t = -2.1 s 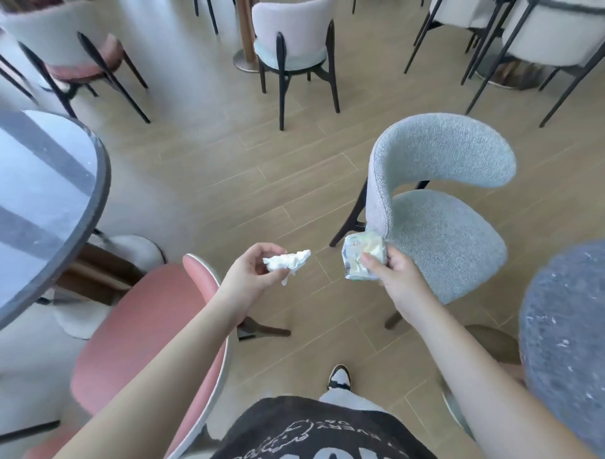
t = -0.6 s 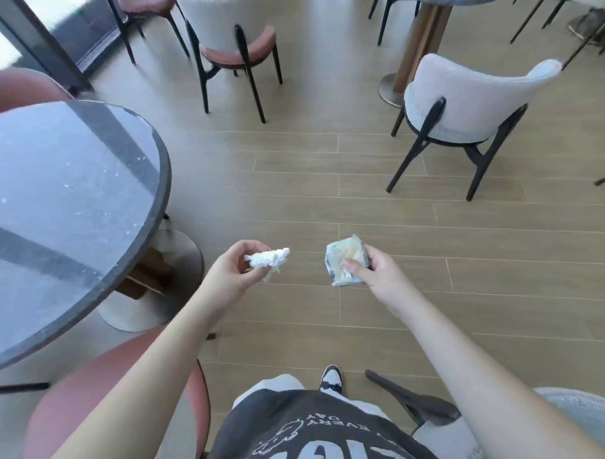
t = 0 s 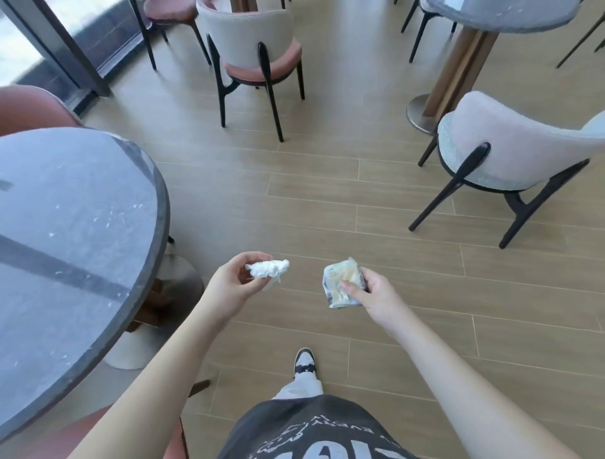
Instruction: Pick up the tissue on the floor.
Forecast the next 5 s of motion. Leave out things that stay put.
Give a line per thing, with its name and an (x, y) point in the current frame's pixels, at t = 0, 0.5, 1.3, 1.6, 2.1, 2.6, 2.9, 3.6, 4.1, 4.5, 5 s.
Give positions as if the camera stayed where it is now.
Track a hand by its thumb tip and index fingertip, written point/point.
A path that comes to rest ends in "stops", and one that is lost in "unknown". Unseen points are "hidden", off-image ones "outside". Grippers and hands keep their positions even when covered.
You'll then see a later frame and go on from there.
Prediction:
crumpled white tissue: (268, 269) (275, 165) (233, 102) (210, 89) (179, 64) (151, 38) (125, 34) (63, 8) (32, 14) outside outside
green and yellow plastic packet: (343, 283) (327, 178) (276, 98) (249, 74) (207, 51) (179, 30) (154, 22) (95, 3) (58, 3) (7, 9) outside
left hand: (270, 277)/(271, 262) (275, 171)/(277, 161) (234, 109)/(234, 99) (211, 94)/(211, 88) (180, 68)/(180, 64) (153, 42)/(152, 37) (128, 38)/(126, 33) (65, 10)/(65, 7) (35, 18)/(32, 13) outside outside
right hand: (341, 283)/(339, 281) (323, 177)/(323, 178) (274, 98)/(273, 99) (248, 75)/(247, 75) (206, 51)/(206, 53) (178, 30)/(177, 32) (153, 22)/(151, 24) (93, 4)/(92, 4) (57, 3)/(56, 6) (6, 9)/(5, 12) outside

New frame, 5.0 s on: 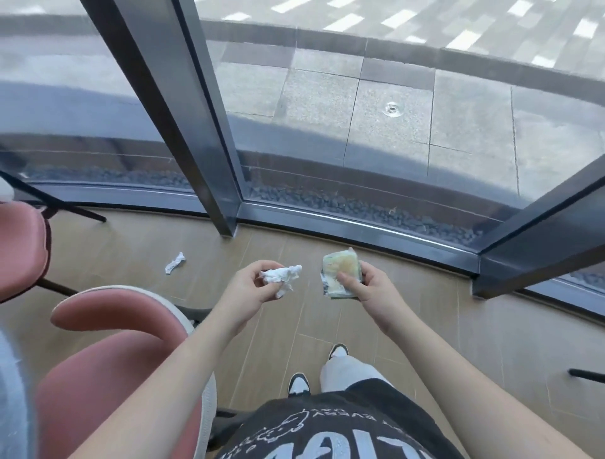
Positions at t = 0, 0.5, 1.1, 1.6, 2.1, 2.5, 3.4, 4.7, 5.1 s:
crumpled white tissue: (282, 276) (237, 201) (147, 201) (80, 192) (64, 178) (102, 223) (167, 263) (105, 221) (32, 189)
green and yellow plastic packet: (341, 274) (301, 181) (192, 159) (114, 143) (74, 145) (109, 181) (148, 223) (88, 185) (34, 154)
small twisted white tissue: (175, 263) (175, 263) (175, 263) (175, 263) (175, 263) (175, 263) (181, 260) (114, 221) (51, 192)
left hand: (276, 287)/(283, 274) (242, 207)/(236, 196) (150, 208)/(141, 193) (86, 197)/(72, 184) (70, 181)/(63, 177) (107, 226)/(100, 222) (170, 265)/(167, 265) (111, 227)/(100, 221) (38, 188)/(35, 184)
right hand: (337, 276)/(334, 272) (299, 180)/(294, 180) (187, 158)/(188, 165) (108, 142)/(115, 149) (70, 145)/(73, 149) (107, 183)/(106, 185) (146, 224)/(145, 225) (86, 187)/(83, 188) (33, 158)/(26, 159)

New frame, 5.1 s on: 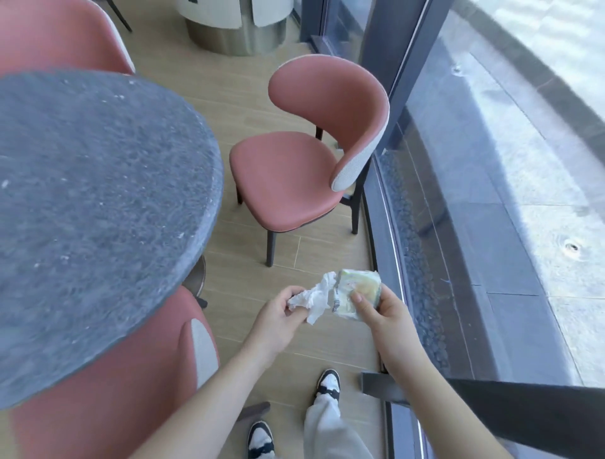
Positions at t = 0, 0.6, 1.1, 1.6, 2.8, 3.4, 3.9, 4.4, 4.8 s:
crumpled white tissue: (308, 300) (230, 400) outside hidden hidden hidden hidden hidden hidden
green and yellow plastic packet: (357, 292) (303, 386) outside outside hidden hidden hidden hidden hidden
small twisted white tissue: (326, 283) (263, 368) outside outside hidden hidden hidden hidden hidden
left hand: (311, 309)/(317, 298) (222, 414)/(244, 396) outside outside unknown
right hand: (351, 293)/(346, 287) (297, 385)/(287, 376) outside outside unknown

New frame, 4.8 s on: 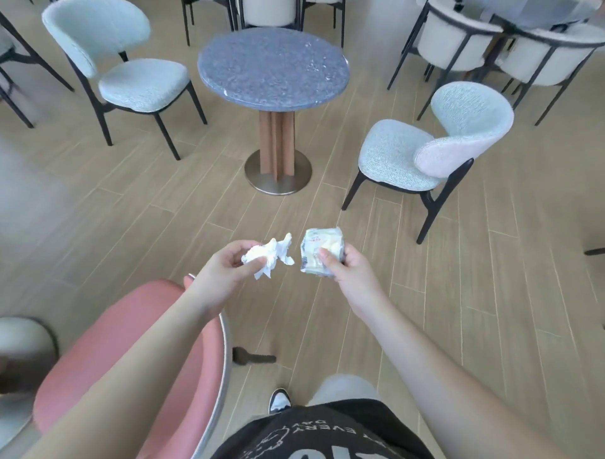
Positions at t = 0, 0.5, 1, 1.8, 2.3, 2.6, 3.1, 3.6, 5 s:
crumpled white tissue: (262, 256) (254, 163) (193, 116) (27, 43) outside outside outside outside outside
green and yellow plastic packet: (322, 252) (299, 153) (229, 97) (66, 21) outside outside outside outside outside
small twisted white tissue: (284, 249) (270, 156) (205, 110) (39, 40) outside outside outside outside outside
left hand: (265, 260)/(268, 251) (258, 163)/(257, 156) (198, 113)/(195, 115) (33, 48)/(30, 48) outside outside outside outside outside
right hand: (318, 252)/(318, 247) (296, 154)/(294, 149) (228, 101)/(224, 99) (67, 35)/(62, 35) outside outside outside outside outside

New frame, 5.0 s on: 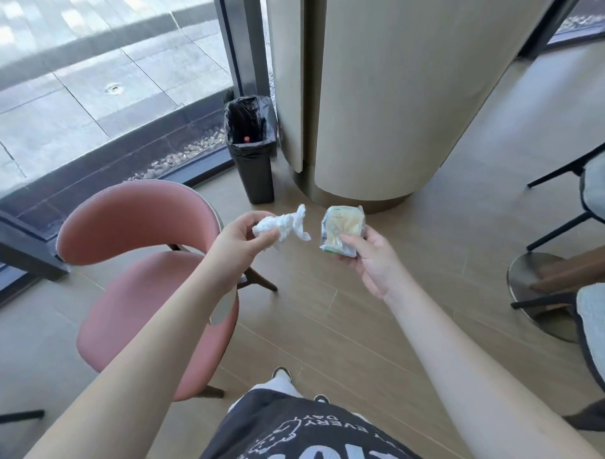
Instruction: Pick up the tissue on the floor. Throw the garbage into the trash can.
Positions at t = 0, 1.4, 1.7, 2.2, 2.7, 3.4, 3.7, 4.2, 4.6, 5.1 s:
crumpled white tissue: (274, 226) outside outside outside outside outside outside outside hidden hidden
green and yellow plastic packet: (342, 230) (285, 139) (280, 132) (271, 128) (255, 120) (256, 159) stops
small twisted white tissue: (299, 222) (257, 60) (241, 51) (225, 45) (229, 43) (240, 52) (229, 60) hidden hidden hidden
left hand: (276, 231)/(279, 220) (248, 68)/(246, 60) (235, 58)/(231, 52) (219, 47)/(214, 46) (220, 44)/(214, 41) (230, 48)/(224, 51) (218, 48)/(216, 52) (197, 60)/(197, 59) (167, 70)/(168, 73) (120, 100)/(121, 100)
right hand: (339, 238)/(336, 225) (281, 66)/(278, 60) (267, 59)/(264, 51) (248, 50)/(247, 47) (233, 40)/(236, 36) (246, 36)/(245, 29) (247, 40)/(245, 35) (234, 45)/(230, 41) (200, 59)/(196, 58) (158, 99)/(156, 101)

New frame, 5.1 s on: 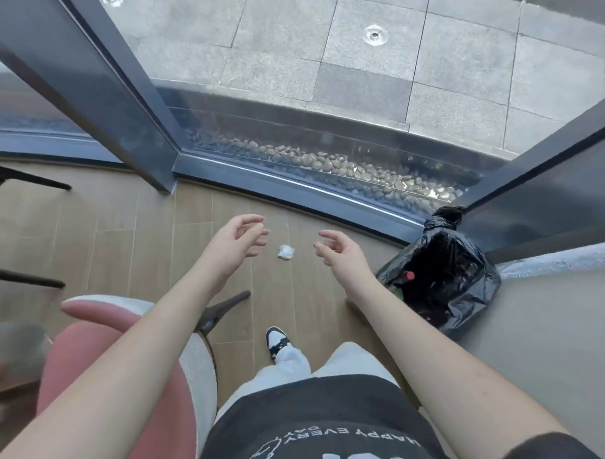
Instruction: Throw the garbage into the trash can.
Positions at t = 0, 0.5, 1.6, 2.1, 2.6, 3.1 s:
small silvery wrapper: (285, 252) (285, 252) (282, 251) (282, 254) (282, 234) (317, 250)
left hand: (258, 225)/(262, 219) (251, 208)/(253, 202) (270, 230)/(269, 226) (265, 233)/(265, 230) (271, 222)/(271, 218) (299, 237)/(299, 229)
right hand: (319, 247)/(318, 237) (287, 233)/(287, 229) (285, 252)/(286, 240) (290, 254)/(291, 253) (285, 239)/(290, 240) (324, 261)/(325, 260)

